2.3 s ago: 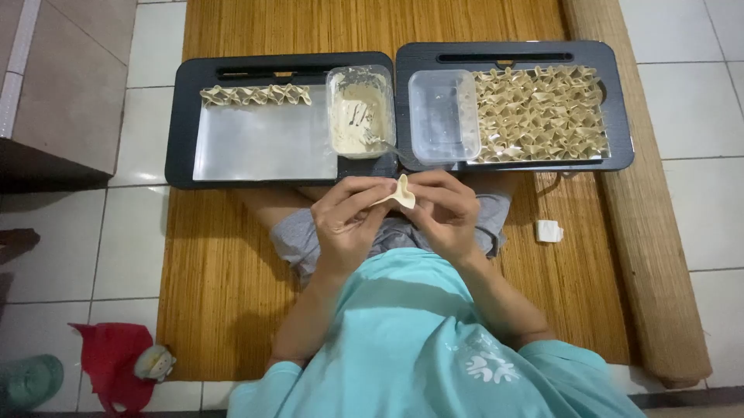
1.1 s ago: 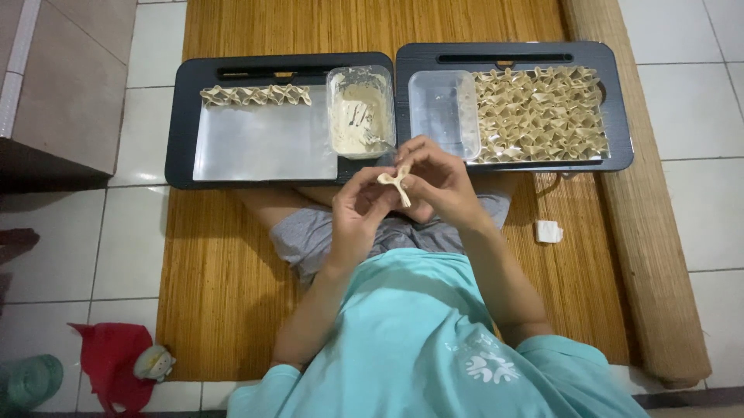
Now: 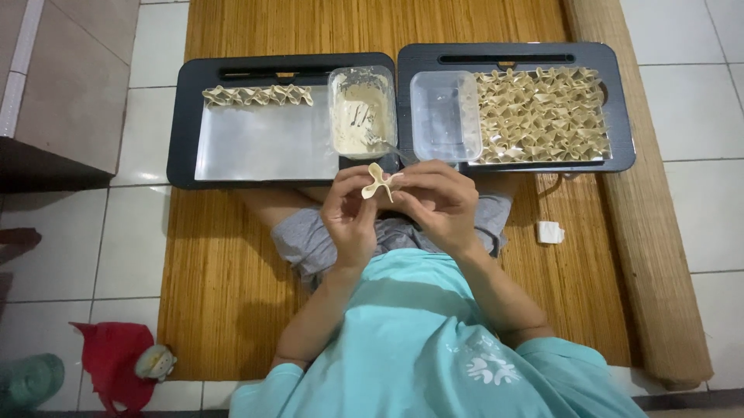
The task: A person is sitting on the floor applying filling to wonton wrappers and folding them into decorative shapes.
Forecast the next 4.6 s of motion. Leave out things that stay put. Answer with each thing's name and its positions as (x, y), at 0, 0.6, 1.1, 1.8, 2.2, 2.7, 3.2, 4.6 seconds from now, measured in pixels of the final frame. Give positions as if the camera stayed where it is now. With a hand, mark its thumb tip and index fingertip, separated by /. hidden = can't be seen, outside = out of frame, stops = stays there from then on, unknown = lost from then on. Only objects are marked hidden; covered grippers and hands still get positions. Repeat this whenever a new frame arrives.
flower-shaped folded wonton: (379, 182) (376, 179) (374, 168) (391, 182) (407, 186) (408, 198) (404, 201) (383, 172)
left hand: (380, 184)/(375, 181) (371, 178)/(371, 179) (372, 173)/(365, 173) (396, 186)/(384, 181) (399, 191)/(388, 183) (402, 195)/(380, 185) (400, 195)/(375, 179) (377, 171)/(347, 148)
right hand: (392, 190)/(396, 181) (391, 188)/(393, 168) (393, 186)/(393, 177) (393, 204)/(403, 185) (408, 188)/(417, 173) (405, 199)/(414, 187) (401, 206)/(406, 195) (387, 173)/(389, 163)

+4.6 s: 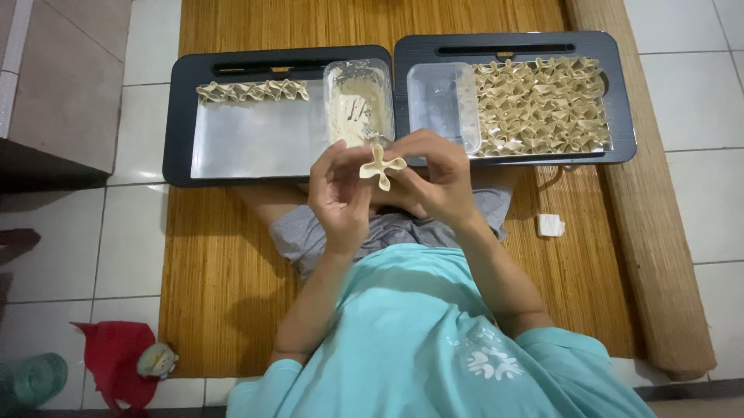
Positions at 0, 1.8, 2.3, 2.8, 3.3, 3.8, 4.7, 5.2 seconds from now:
flower-shaped folded wonton: (380, 166) (332, 159) (365, 164) (384, 168) (392, 176) (377, 174) hidden hidden
left hand: (375, 166)/(343, 143) (327, 163)/(304, 155) (356, 164)/(333, 157) (372, 181)/(352, 167) (386, 181)/(358, 154) (370, 178)/(341, 164) (307, 152)/(299, 141) (329, 158)/(327, 152)

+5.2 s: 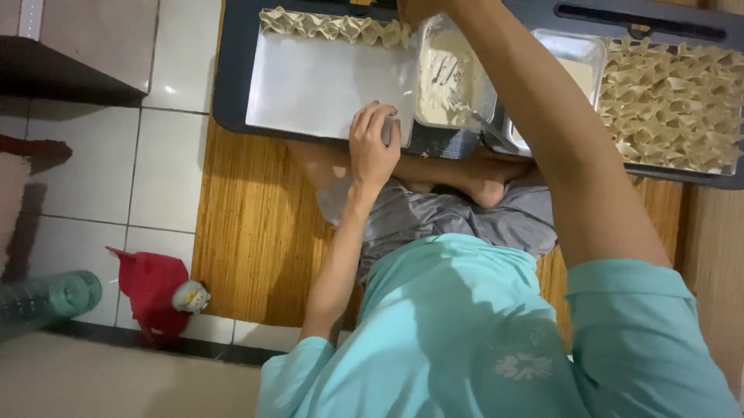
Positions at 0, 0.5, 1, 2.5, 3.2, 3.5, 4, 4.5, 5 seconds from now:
stack of square wonton wrappers: (578, 77) (578, 77) hidden (564, 85) (662, 46) (599, 69) (520, 50) (509, 62) (524, 72)
single square wonton wrapper: (537, 112) (537, 112) (537, 112) (537, 112) (537, 112) (537, 112) (537, 112) (558, 92) (573, 58)
left hand: (396, 121)/(396, 114) (396, 119)/(398, 113) (387, 122)/(390, 111) (516, 91)/(533, 77) (543, 49)/(549, 33) (564, 30)/(565, 33) (508, 56)/(492, 27) (502, 64)/(490, 30) (515, 41)/(503, 35)

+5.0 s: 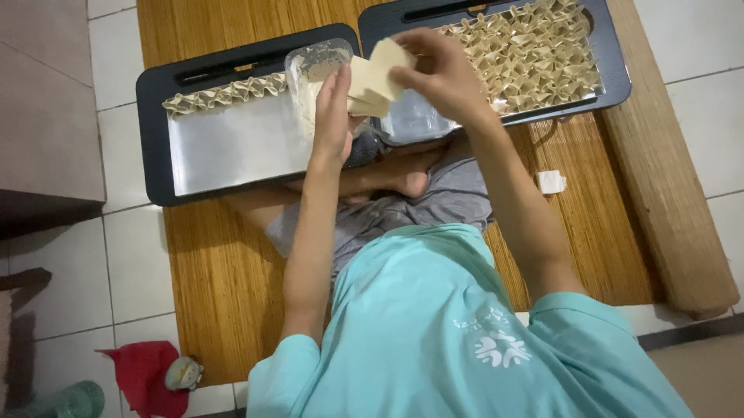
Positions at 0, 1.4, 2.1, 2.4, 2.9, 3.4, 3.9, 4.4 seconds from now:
stack of square wonton wrappers: (365, 87) (356, 49) (384, 81) (396, 94) (402, 91) (402, 95) (413, 99) (414, 94)
left hand: (345, 67)/(352, 63) (352, 48)/(338, 29) (373, 50)/(375, 60) (357, 33)/(363, 26) (380, 60)/(382, 51) (398, 78)/(386, 67) (413, 106)/(408, 80) (414, 101)/(406, 79)
right hand: (391, 74)/(390, 48) (383, 25)/(385, 23) (372, 28)/(376, 28) (365, 38)/(370, 38) (378, 15)/(378, 20) (385, 8)/(384, 12) (380, 9)/(380, 6) (375, 9)/(371, 7)

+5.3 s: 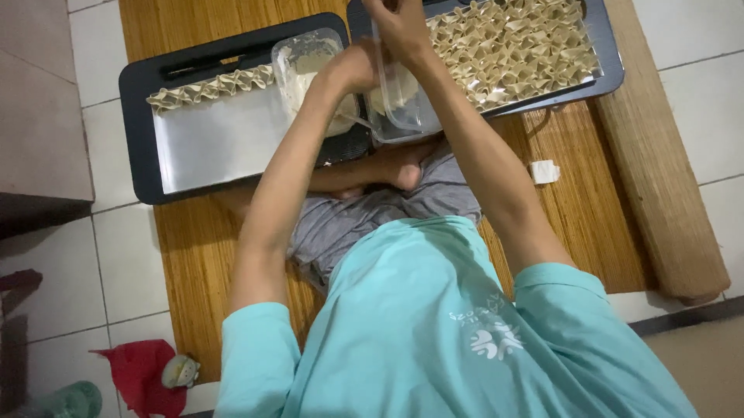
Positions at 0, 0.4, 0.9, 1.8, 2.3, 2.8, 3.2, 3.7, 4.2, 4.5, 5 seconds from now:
stack of square wonton wrappers: (391, 88) (341, 23) (322, 29) (336, 27) (355, 33) (386, 53) (397, 62) (398, 64) (398, 63) (393, 63) (378, 68)
left hand: (385, 72)/(375, 78) (330, 16)/(330, 11) (308, 10)/(306, 3) (324, 18)/(316, 17) (346, 30)/(345, 12) (378, 53)/(380, 34) (400, 52)/(399, 26) (408, 59)/(402, 39) (398, 55)/(389, 28) (397, 51)/(388, 27) (371, 31)/(370, 8)
right hand: outside/(374, 4) outside/(363, 5) (358, 63)/(358, 43) (361, 84)/(359, 46) (368, 114)/(366, 73) (373, 114)/(376, 89) (372, 111)/(398, 85) (371, 121)/(393, 86) (369, 118)/(385, 76) (371, 118)/(388, 69) (381, 90)/(387, 66)

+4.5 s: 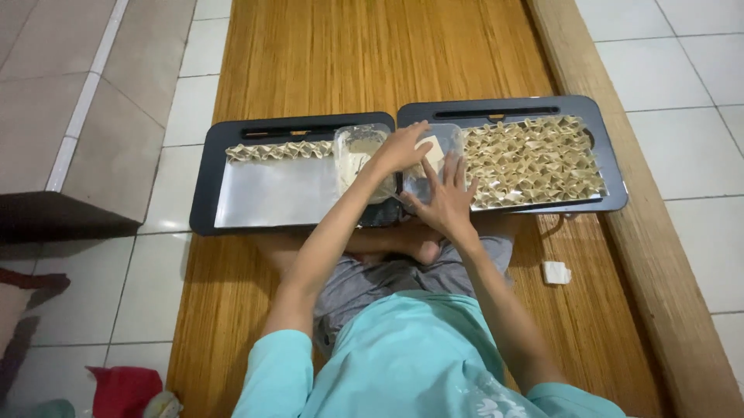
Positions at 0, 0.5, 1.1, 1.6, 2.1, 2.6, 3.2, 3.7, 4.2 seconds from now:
single square wonton wrapper: hidden hidden hidden (422, 164) (423, 141) (344, 220) (344, 205) stops
metal fork: (394, 194) (394, 194) (394, 194) (394, 194) (394, 194) (394, 194) (387, 182) (389, 171) (390, 169)
left hand: (432, 145)/(428, 127) (416, 128)/(417, 112) (373, 198)/(380, 187) (367, 227)/(376, 220) (354, 219)/(363, 204) (342, 214)/(353, 207) (341, 198)/(354, 206) (347, 200)/(363, 203) (345, 201)/(355, 192)
right hand: (403, 191)/(423, 157) (415, 172)/(423, 155) (419, 166)/(423, 164) (421, 161)/(424, 161) (427, 152)/(424, 153) (380, 219)/(376, 202) (394, 186)/(393, 187) (402, 163)/(399, 164) (408, 160)/(400, 165)

